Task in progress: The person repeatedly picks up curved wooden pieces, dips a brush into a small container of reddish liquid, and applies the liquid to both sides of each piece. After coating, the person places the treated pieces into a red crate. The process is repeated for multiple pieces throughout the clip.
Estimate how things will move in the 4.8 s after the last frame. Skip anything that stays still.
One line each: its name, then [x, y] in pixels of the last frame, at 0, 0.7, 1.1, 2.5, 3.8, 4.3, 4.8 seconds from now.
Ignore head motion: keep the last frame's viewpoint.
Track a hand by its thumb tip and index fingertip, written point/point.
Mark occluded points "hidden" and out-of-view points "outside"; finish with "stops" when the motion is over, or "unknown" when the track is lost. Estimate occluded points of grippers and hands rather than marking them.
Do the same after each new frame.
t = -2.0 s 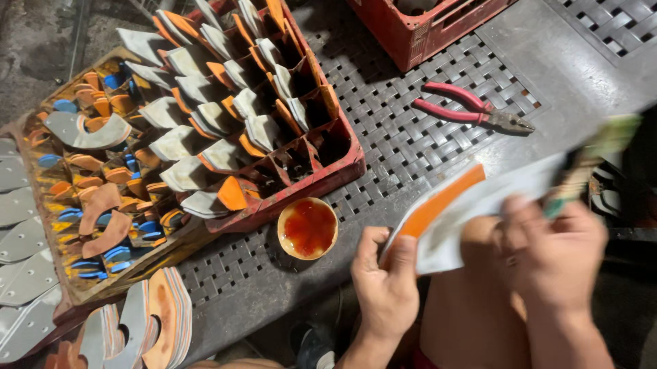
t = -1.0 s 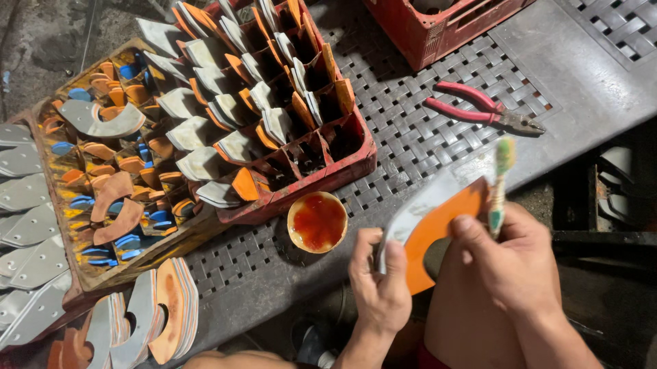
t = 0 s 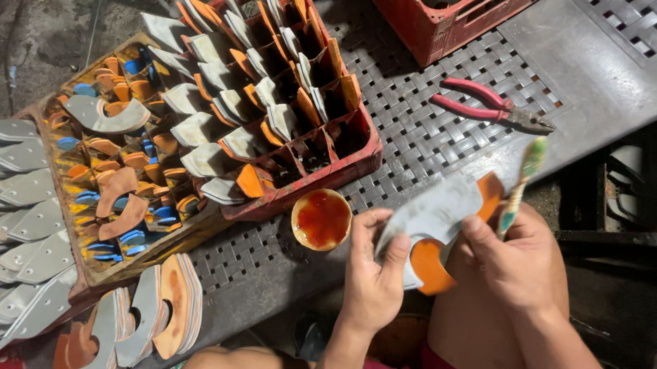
green and white toothbrush: [519, 190] [548, 174] [536, 165] [497, 169] [485, 171] [492, 180] [475, 192]
curved orange piece: [435, 264] [507, 216] [509, 212] [456, 219] [464, 194] [440, 225] [450, 255]
pair of curved gray pieces: [426, 217] [435, 236] [449, 250] [423, 232] [428, 216] [397, 217] [427, 241]
left hand: [401, 237]/[395, 227] [406, 258]/[399, 257] [419, 277]/[417, 278] [427, 258]/[412, 236] [435, 250]/[425, 236] [407, 243]/[391, 224] [415, 248]/[407, 231]
right hand: [472, 218]/[482, 234] [519, 217]/[495, 223] [526, 204]/[500, 218] [484, 195]/[466, 206] [469, 201]/[453, 205] [484, 215]/[473, 233] [474, 232]/[448, 220]

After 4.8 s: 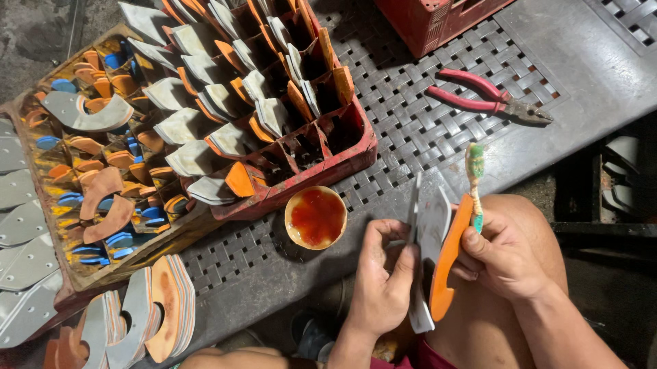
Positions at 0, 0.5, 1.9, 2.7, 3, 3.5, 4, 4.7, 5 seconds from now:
green and white toothbrush: [475, 190] [486, 175] [483, 173] [502, 170] [495, 170] [473, 180] [469, 183] [467, 169] [468, 167]
curved orange piece: [450, 254] [457, 247] [446, 246] [455, 233] [448, 230] [432, 235] [434, 241] [435, 228] [438, 227]
pair of curved gray pieces: [426, 241] [420, 231] [412, 220] [395, 223] [396, 223] [399, 225] [374, 244] [290, 269] [298, 268]
left hand: [414, 249]/[406, 232] [402, 251]/[394, 231] [431, 279]/[417, 245] [384, 244]/[369, 236] [385, 245]/[372, 237] [390, 248]/[373, 238] [363, 269]/[347, 256] [281, 293]/[273, 285] [320, 304]/[285, 290]
right hand: [474, 231]/[448, 219] [469, 209]/[461, 219] [468, 208]/[461, 219] [481, 203]/[471, 210] [471, 207]/[466, 207] [448, 215]/[443, 220] [450, 220]/[446, 225] [454, 205]/[448, 210] [458, 201]/[457, 209]

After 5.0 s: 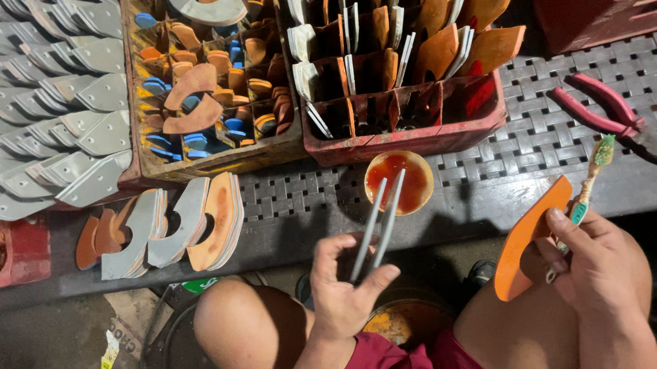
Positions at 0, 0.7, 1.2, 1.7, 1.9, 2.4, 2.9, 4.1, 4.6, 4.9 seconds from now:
green and white toothbrush: [589, 182] [589, 184] [584, 185] [521, 216] [515, 221] [581, 209] [528, 211] [518, 214] [531, 210] [497, 216]
curved orange piece: [521, 234] [525, 235] [520, 239] [459, 296] [454, 285] [508, 262] [475, 259] [463, 275] [459, 271] [449, 287]
pair of curved gray pieces: [378, 225] [398, 227] [403, 235] [438, 253] [440, 258] [425, 244] [432, 260] [438, 256] [452, 265] [439, 257]
left hand: [393, 268]/[357, 242] [421, 276]/[389, 252] [412, 282]/[380, 253] [429, 279]/[411, 261] [434, 282]/[414, 265] [422, 276]/[403, 263] [424, 274]/[413, 265] [435, 269]/[421, 267] [447, 277]/[432, 267] [431, 269]/[427, 264]
right hand: [559, 214]/[553, 223] [561, 218]/[551, 219] [557, 216]/[544, 220] [491, 246]/[480, 250] [479, 252]/[474, 249] [535, 234]/[523, 220] [496, 244]/[490, 236] [489, 242]/[478, 242] [497, 241]/[485, 238] [472, 252]/[461, 247]

